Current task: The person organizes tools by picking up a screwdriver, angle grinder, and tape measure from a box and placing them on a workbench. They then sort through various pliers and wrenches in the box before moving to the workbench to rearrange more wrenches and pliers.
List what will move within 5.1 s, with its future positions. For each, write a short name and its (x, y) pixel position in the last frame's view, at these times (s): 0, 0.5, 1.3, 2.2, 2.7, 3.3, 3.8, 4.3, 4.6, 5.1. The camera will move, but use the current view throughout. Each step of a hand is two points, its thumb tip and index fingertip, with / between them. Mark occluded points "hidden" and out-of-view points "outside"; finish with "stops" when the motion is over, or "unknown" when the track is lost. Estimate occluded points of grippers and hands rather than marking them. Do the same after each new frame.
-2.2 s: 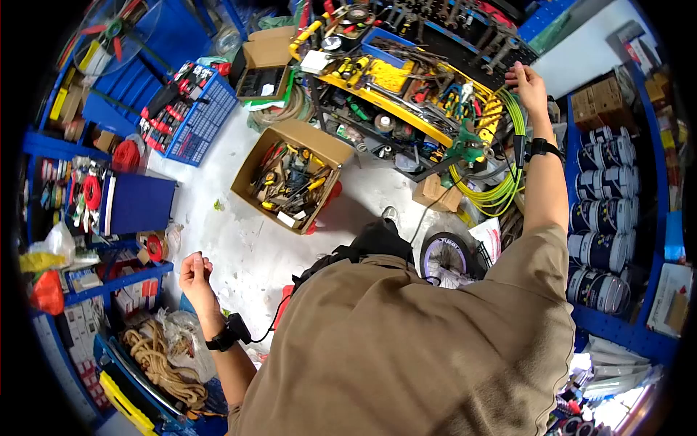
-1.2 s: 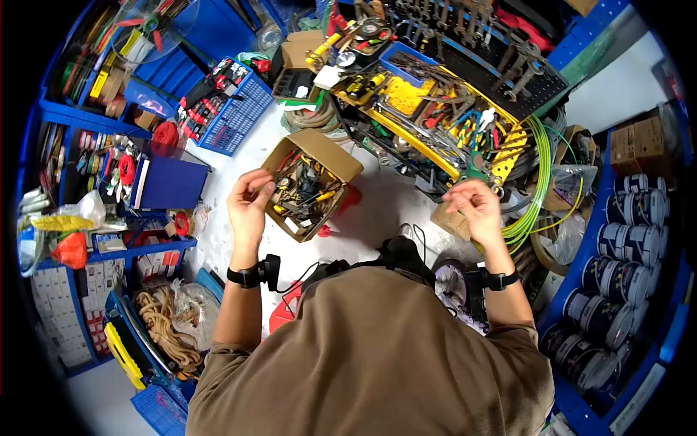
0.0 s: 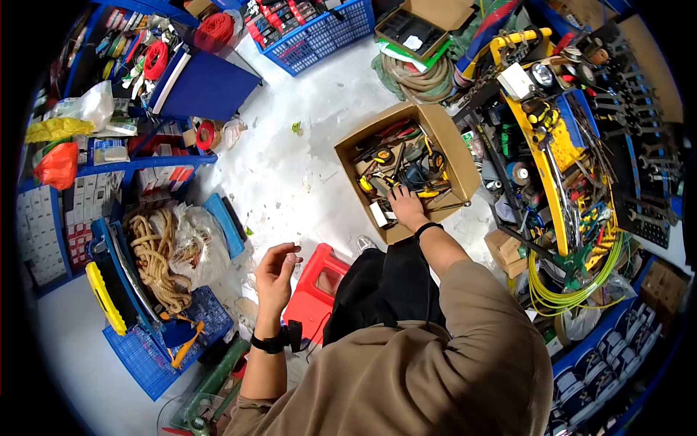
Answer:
long yellow-handled screwdriver: (425, 194) (419, 194) (356, 268) (301, 297) (483, 219) (534, 200) (547, 192) (550, 191) (551, 195) (576, 183)
long black-handled screwdriver: hidden hidden (370, 277) (314, 297) (474, 217) (509, 201) (523, 195) (526, 197) (529, 202) (565, 185)
silver socket wrench: hidden hidden (363, 199) (588, 222) (562, 178) (588, 185) (585, 169) (566, 155) (567, 161) (570, 176)
left hand: (292, 252)/(293, 244) (307, 259)/(309, 251) (356, 288)/(337, 240) (312, 275)/(324, 252) (476, 196)/(477, 178) (510, 175)/(507, 158) (524, 174)/(519, 159) (527, 178)/(520, 160) (531, 181)/(524, 166) (574, 166)/(571, 156)
right hand: (398, 205)/(391, 189) (396, 199)/(396, 193) (392, 250)/(388, 237) (585, 251)/(578, 241) (565, 193)/(568, 186) (594, 186)/(595, 177) (591, 148)/(595, 151) (564, 151)/(567, 145) (570, 168)/(567, 162) (558, 214)/(537, 190)

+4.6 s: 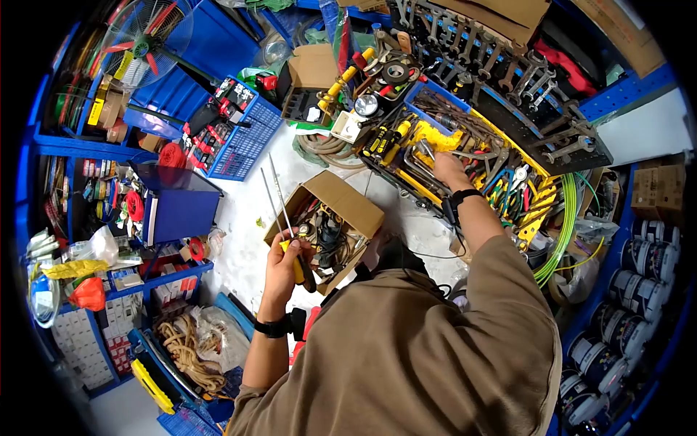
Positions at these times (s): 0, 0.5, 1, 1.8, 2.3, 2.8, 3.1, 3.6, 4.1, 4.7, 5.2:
long yellow-handled screwdriver: (288, 249) (320, 221) (308, 222) (316, 229) (319, 227) (307, 232) (303, 233) (350, 200) (414, 164) (408, 162) hidden
long black-handled screwdriver: (297, 253) (331, 219) (391, 177) (383, 165) (369, 152) (366, 152) (366, 159) (377, 162) stops
left hand: (296, 238)/(298, 228) (328, 206)/(333, 196) (320, 214)/(322, 210) (326, 227)/(326, 213) (329, 225)/(329, 212) (316, 232)/(314, 218) (307, 233)/(303, 223) (347, 188)/(347, 182) (335, 195)/(331, 184) (269, 230)/(271, 226) (247, 249)/(250, 246)
right hand: (441, 164)/(439, 159) (346, 244)/(335, 231) (391, 173)/(387, 174) (381, 152)/(385, 153) (363, 136)/(370, 142) (359, 143)/(369, 148) (358, 138)/(370, 141) (355, 170)/(354, 179) (415, 153)/(418, 155) (411, 145)/(414, 153) (338, 175)/(339, 171)

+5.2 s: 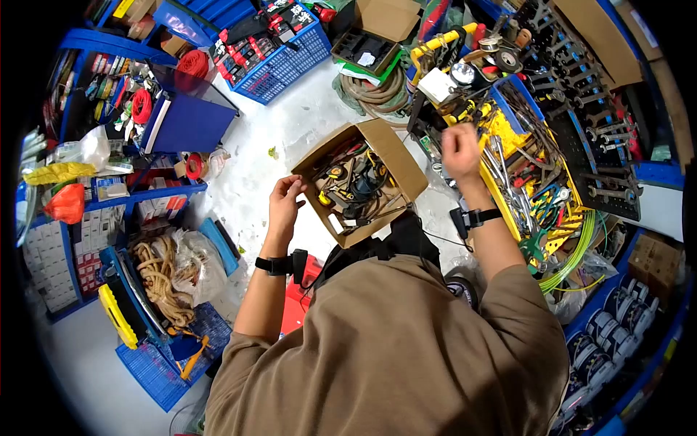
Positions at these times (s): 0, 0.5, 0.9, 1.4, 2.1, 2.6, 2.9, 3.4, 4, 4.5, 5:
black tape measure with yellow label: (337, 172) (337, 172) (330, 172) (332, 174) (279, 209) (336, 224) (394, 224) (486, 198) (557, 123) (524, 46) (519, 42)
thin dark metal tool: hidden hidden hidden (336, 161) (391, 166) (472, 178) (537, 131) (586, 148) hidden hidden hidden
left hand: (298, 178)/(300, 175) (254, 215)/(258, 213) (262, 231)/(267, 229) (269, 230)/(272, 227) (287, 226)/(276, 189) (337, 231)/(334, 198) (398, 226)/(391, 204) (477, 191)/(478, 188) (542, 123)/(529, 109) (503, 67)/(494, 45) (508, 68)/(498, 41)
right hand: (446, 130)/(449, 127) (333, 184)/(343, 171) (325, 175)/(339, 159) (326, 180)/(336, 163) (285, 208)/(288, 185) (486, 170)/(515, 147) (548, 131)/(552, 138) (532, 203)/(526, 174) (565, 137)/(573, 122) (524, 57)/(528, 45) (521, 52)/(523, 38)

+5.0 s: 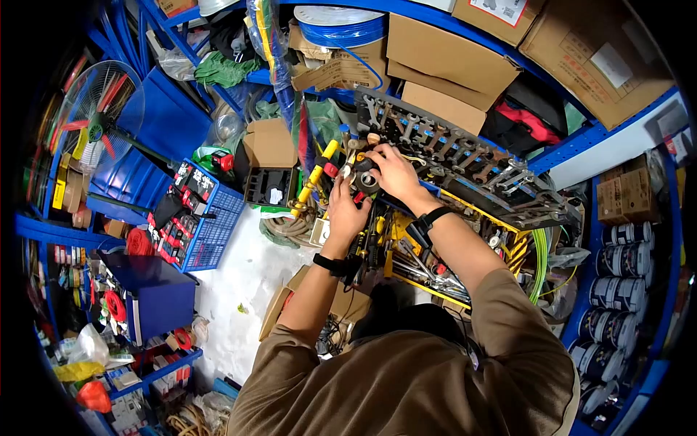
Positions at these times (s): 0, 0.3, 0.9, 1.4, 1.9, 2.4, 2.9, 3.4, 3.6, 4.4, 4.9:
black and yellow tape measure with strap: hidden hidden hidden hidden hidden hidden hidden hidden (324, 333) (320, 316) (331, 349)
left hand: (368, 197)/(347, 174) (367, 197)/(348, 173) (369, 195)/(349, 171) (342, 220)/(322, 199) (361, 385)/(315, 351) outside/(310, 435) outside outside/(224, 434) (241, 435)/(229, 422) (252, 397)/(233, 384) (264, 429)/(253, 414)
right hand: (374, 169)/(369, 152) (370, 165)/(371, 151) (373, 157)/(388, 155) (450, 183)/(446, 174) (597, 360)/(590, 320) (572, 405)/(556, 386) outside (311, 378)/(318, 362) (317, 346)/(321, 334) (316, 324)/(317, 322) (327, 362)/(325, 359)

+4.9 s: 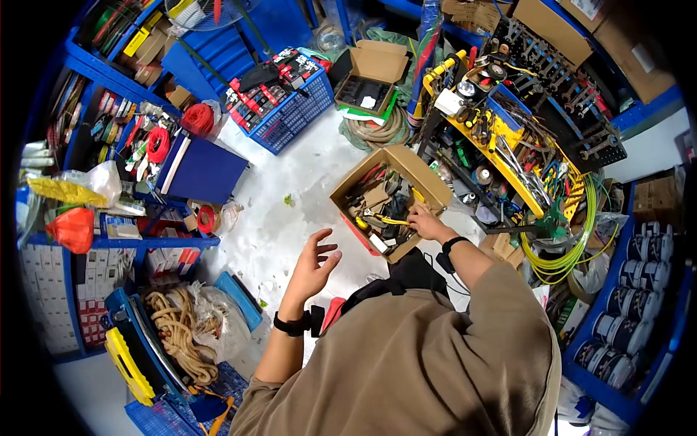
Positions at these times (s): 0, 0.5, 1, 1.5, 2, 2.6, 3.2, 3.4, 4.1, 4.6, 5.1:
black and yellow tape measure with strap: (417, 214) (418, 214) (422, 207) (428, 209) (489, 114) (498, 66) stops
left hand: (339, 252)/(330, 230) (313, 292)/(305, 274) (347, 263)/(340, 247) (384, 210)/(374, 197) (384, 182)/(374, 171) (397, 173)/(388, 165) (396, 173)/(387, 162) (379, 168)/(371, 157) (358, 216)/(348, 209) (366, 230)/(355, 223) (386, 235)/(379, 234)
right hand: (411, 223)/(409, 220) (416, 218)/(419, 214) (425, 203)/(426, 202) (430, 222)/(422, 204) (486, 106)/(486, 102) (491, 64)/(507, 64) (498, 68)/(517, 73) (479, 80)/(491, 71) (408, 225)/(397, 214) (400, 215)/(392, 211) (420, 216)/(422, 209)

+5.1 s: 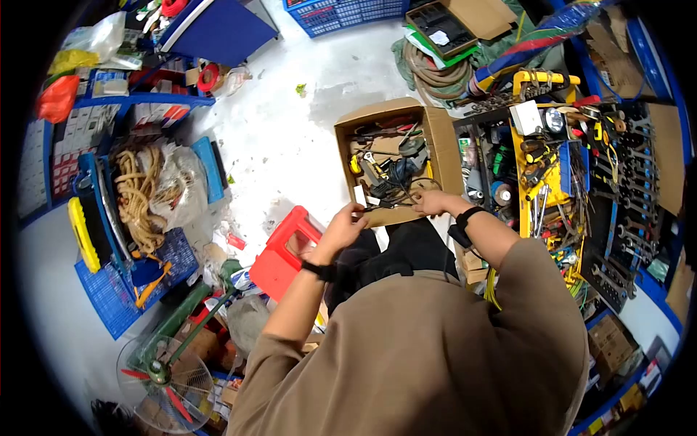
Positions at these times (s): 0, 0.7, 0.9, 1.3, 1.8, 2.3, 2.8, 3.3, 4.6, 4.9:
corded angle grinder: (402, 169) (402, 169) (402, 169) (402, 169) (404, 169) (411, 164) (411, 165) (404, 175) (137, 227) (97, 208)
left hand: (367, 217)/(361, 208) (382, 192)/(379, 188) (382, 181)/(378, 177) (384, 192)/(376, 172) (393, 193)/(381, 170) (403, 192)/(385, 184) (394, 195)/(399, 183) (385, 208)/(376, 200) (170, 341)/(184, 290) (130, 293)/(132, 255)
right hand: (416, 208)/(423, 199) (462, 226)/(465, 217) (443, 224)/(445, 212) (465, 227)/(467, 216) (470, 219)/(471, 208) (485, 223)/(486, 210) (497, 240)/(499, 225) (482, 234)/(484, 201) (339, 258)/(348, 244) (411, 302)/(421, 293)

